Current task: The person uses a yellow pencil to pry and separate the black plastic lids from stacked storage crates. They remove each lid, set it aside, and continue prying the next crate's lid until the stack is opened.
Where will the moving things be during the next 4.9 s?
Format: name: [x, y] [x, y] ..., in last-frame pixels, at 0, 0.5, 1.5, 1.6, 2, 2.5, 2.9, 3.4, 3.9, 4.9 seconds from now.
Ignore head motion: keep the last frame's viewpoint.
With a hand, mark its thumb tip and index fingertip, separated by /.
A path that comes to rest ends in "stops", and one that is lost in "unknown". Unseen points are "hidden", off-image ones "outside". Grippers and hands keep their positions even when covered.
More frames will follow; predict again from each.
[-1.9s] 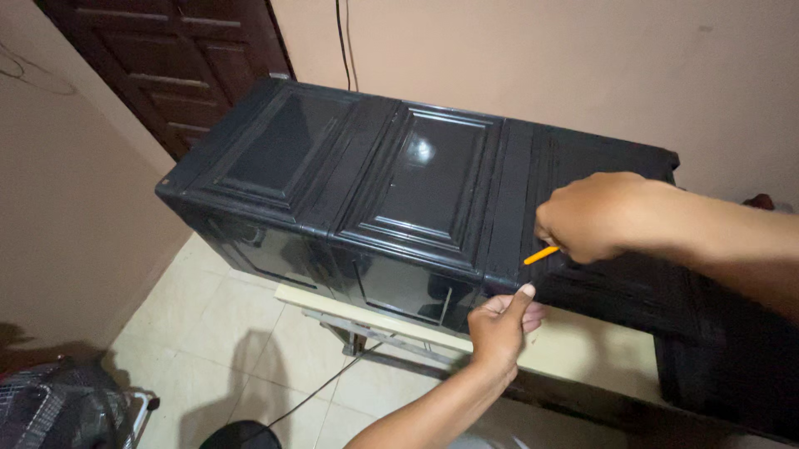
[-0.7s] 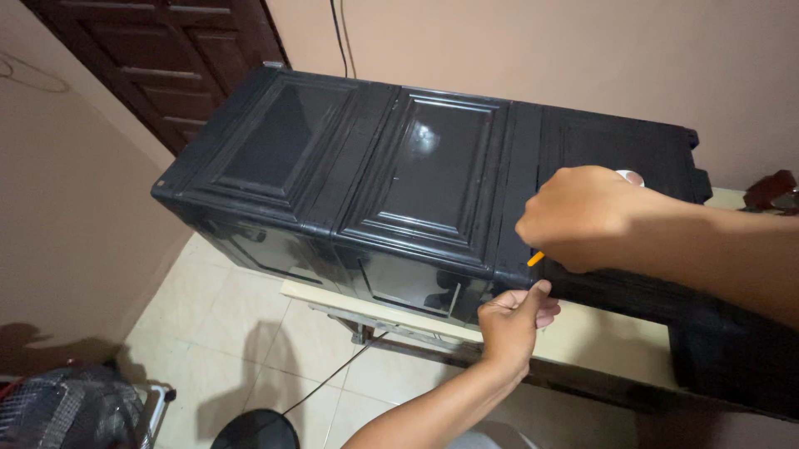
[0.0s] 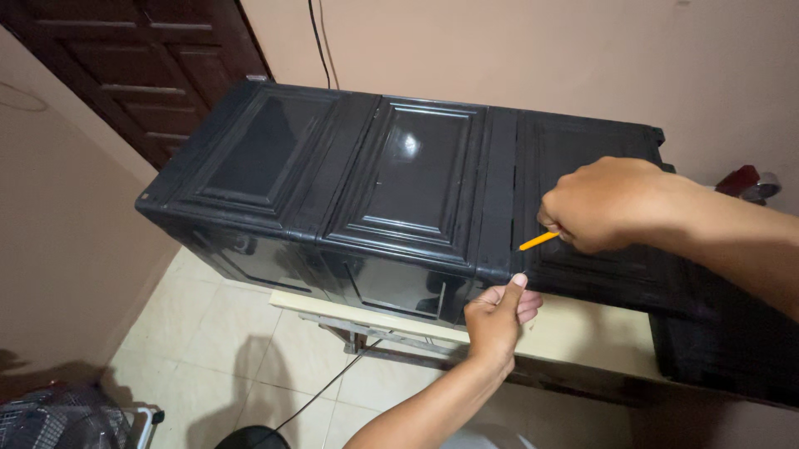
yellow and white screwdriver: [553, 234] [551, 233] [623, 202] [620, 182] [584, 132] [555, 105] [555, 101] [541, 85] [543, 84] [548, 84]
left hand: [519, 277]/[529, 291] [518, 276]/[528, 292] [531, 333]/[523, 321] [539, 327]/[524, 278] [527, 297]/[526, 227] [582, 250]/[538, 181] [587, 198]/[540, 141] [600, 157]/[562, 119] [604, 130]/[572, 133] [607, 132]/[570, 126]
right hand: [576, 234]/[573, 238] [575, 233]/[569, 239] [643, 219]/[630, 189] [650, 200]/[637, 175] [614, 143]/[611, 126] [568, 109]/[569, 96] [568, 103]/[573, 96] [552, 77]/[559, 75] [556, 74]/[561, 75] [553, 77]/[566, 77]

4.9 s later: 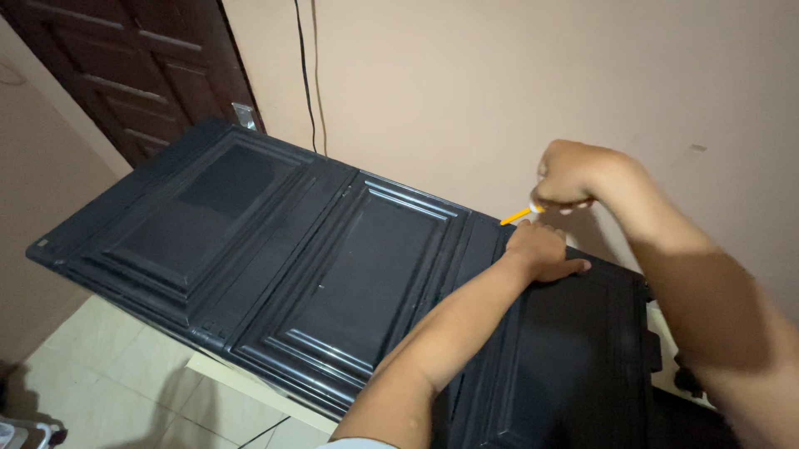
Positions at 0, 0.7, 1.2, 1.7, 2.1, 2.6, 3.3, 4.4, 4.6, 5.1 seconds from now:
right hand: [538, 204]/[553, 208] [565, 207]/[563, 197] [562, 202]/[552, 197] [560, 206]/[557, 196] [555, 204]/[551, 195] [556, 203]/[556, 196] [554, 202]/[553, 193] [543, 194]/[552, 194] [541, 194]/[542, 193] [560, 210]/[557, 195]

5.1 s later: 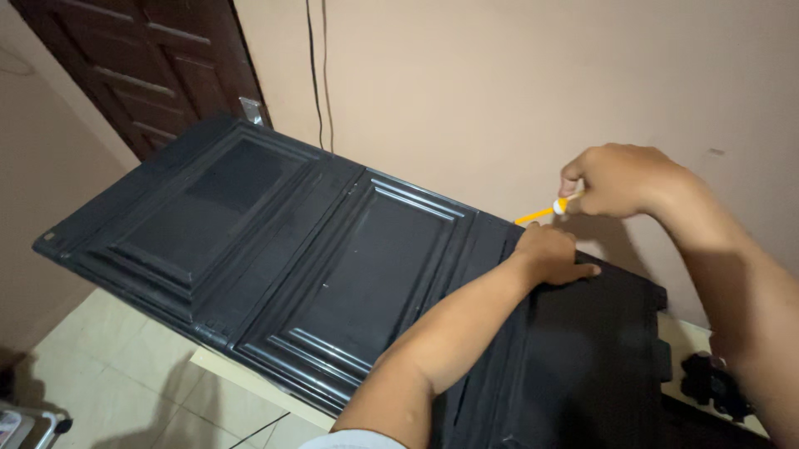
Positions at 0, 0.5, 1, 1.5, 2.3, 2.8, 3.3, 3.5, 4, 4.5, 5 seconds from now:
yellow and white screwdriver: [556, 208] [679, 253] [600, 337] [540, 408] [513, 428] [515, 440] [526, 382] [522, 386] [528, 358] [533, 302] [510, 310]
black plastic lid panel: [579, 355] [579, 355] [579, 355] [555, 402] [557, 389] [555, 397] [560, 395] stops
left hand: [595, 275]/[562, 257] [598, 288]/[577, 249] outside outside [454, 444]/outside [450, 446]/outside [446, 447]/outside [447, 448]/outside [446, 448]/outside stops
right hand: [569, 210]/[566, 195] [711, 283]/[713, 259] [630, 357]/[620, 329] [576, 426]/[548, 397] [549, 442]/[521, 408] outside/[535, 426] [559, 398]/[549, 366] [554, 398]/[531, 370] [573, 370]/[553, 348] [558, 306]/[560, 289] [539, 307]/[523, 293]

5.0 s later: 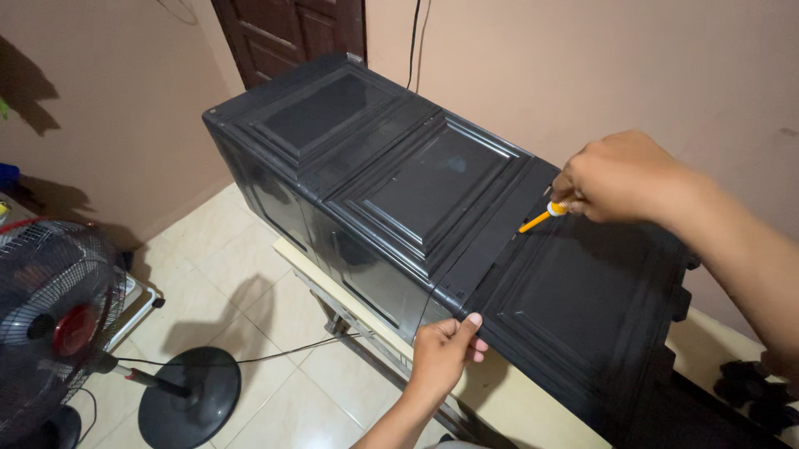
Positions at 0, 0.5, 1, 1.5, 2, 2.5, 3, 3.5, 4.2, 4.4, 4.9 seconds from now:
yellow and white screwdriver: [552, 212] [586, 178] [588, 167] [585, 158] [607, 147] [603, 166] [590, 163] [581, 159] [580, 178] [580, 180] [586, 192]
black plastic lid panel: [584, 293] [584, 293] [589, 293] [594, 292] [595, 295] stops
left hand: [477, 315]/[479, 344] [474, 316]/[478, 345] [474, 321]/[480, 350] [475, 326]/[475, 346] [474, 326]/[473, 346] [483, 331]/[486, 354] [486, 333]/[489, 357] stops
right hand: [577, 209]/[565, 200] [612, 179]/[606, 168] [604, 161]/[614, 151] [598, 153]/[596, 140] [627, 143]/[628, 122] [624, 157]/[632, 146] [603, 160]/[612, 141] [611, 150]/[605, 142] [593, 172]/[600, 159] [595, 172]/[591, 168] [617, 190]/[610, 175]

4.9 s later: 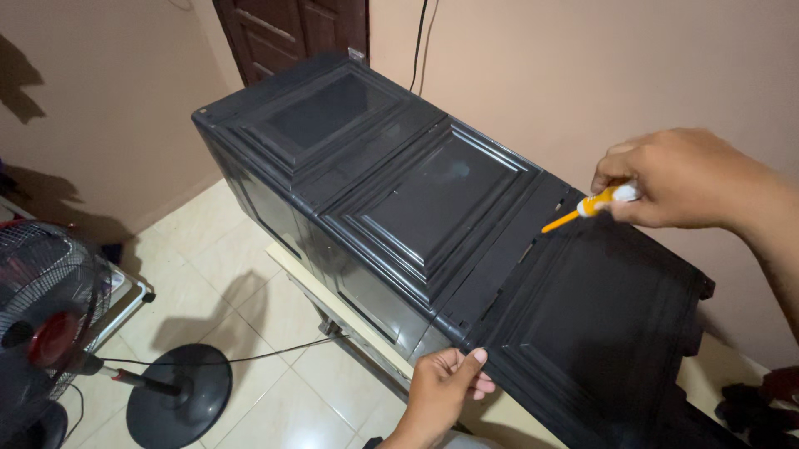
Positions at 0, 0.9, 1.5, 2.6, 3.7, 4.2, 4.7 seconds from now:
yellow and white screwdriver: [583, 210] [551, 227] [554, 207] [523, 259] [534, 340] [509, 347] [542, 360]
black plastic lid panel: [592, 317] [579, 316] [581, 314] [564, 317] [578, 319] [572, 311] [570, 313]
left hand: [480, 351]/[482, 375] [469, 346]/[471, 368] [464, 347]/[468, 373] [452, 343]/[454, 368] [465, 342]/[470, 363] [467, 342]/[470, 365] [459, 344]/[460, 368]
right hand: [616, 210]/[609, 193] [572, 233]/[557, 226] [594, 215]/[589, 206] [543, 293]/[534, 279] [558, 364]/[559, 333] [527, 387]/[526, 364] [554, 399]/[573, 380]

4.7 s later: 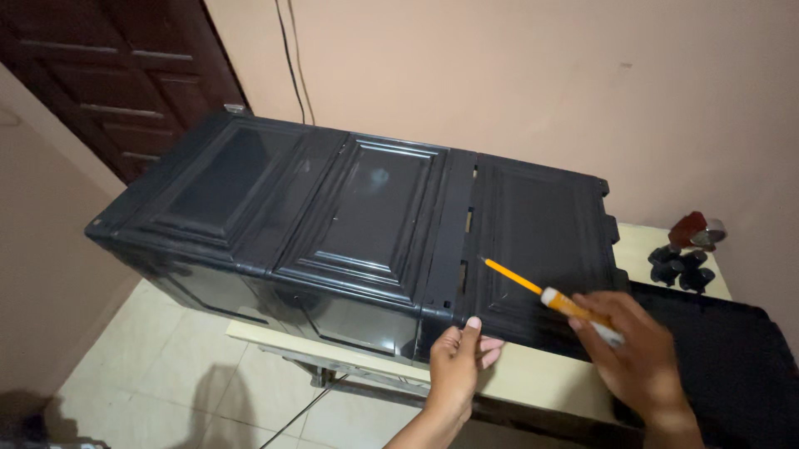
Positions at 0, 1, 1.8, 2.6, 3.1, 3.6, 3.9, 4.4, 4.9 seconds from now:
yellow and white screwdriver: [548, 296] [498, 159] [500, 161] [516, 170] [567, 189] [673, 336] [698, 326] [701, 315] [669, 322]
left hand: [473, 320]/[483, 340] [476, 319]/[482, 338] [479, 321]/[485, 338] [475, 320]/[479, 338] [477, 323]/[484, 340] [470, 323]/[471, 342] [510, 370]/[520, 387] [498, 194]/[491, 179] [495, 194]/[490, 181]
right hand: [573, 321]/[578, 299] [514, 155]/[508, 150] [517, 163]/[510, 159] [537, 180]/[531, 167] [586, 211]/[595, 192] [627, 358]/[641, 336] [644, 345]/[661, 336] [641, 327]/[665, 333] [643, 351]/[646, 333]

